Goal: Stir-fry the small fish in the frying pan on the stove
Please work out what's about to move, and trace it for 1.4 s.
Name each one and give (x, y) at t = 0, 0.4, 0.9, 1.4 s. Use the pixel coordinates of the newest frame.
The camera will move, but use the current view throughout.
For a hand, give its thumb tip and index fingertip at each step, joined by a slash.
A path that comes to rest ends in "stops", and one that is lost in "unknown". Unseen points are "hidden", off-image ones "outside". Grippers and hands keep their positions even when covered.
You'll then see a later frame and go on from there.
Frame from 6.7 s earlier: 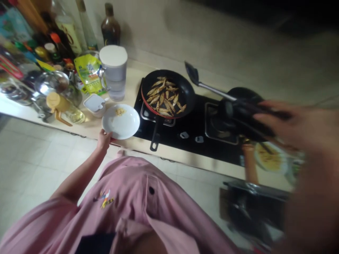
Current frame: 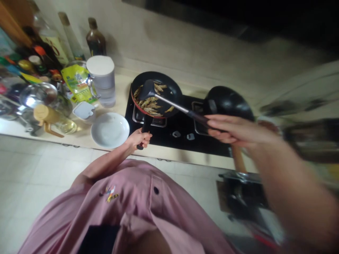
black spatula with metal shaft: (180, 108) (190, 128) (177, 111) hidden
right hand: (204, 123)/(201, 118) (210, 149)/(209, 145) (185, 124)/(186, 120) unknown

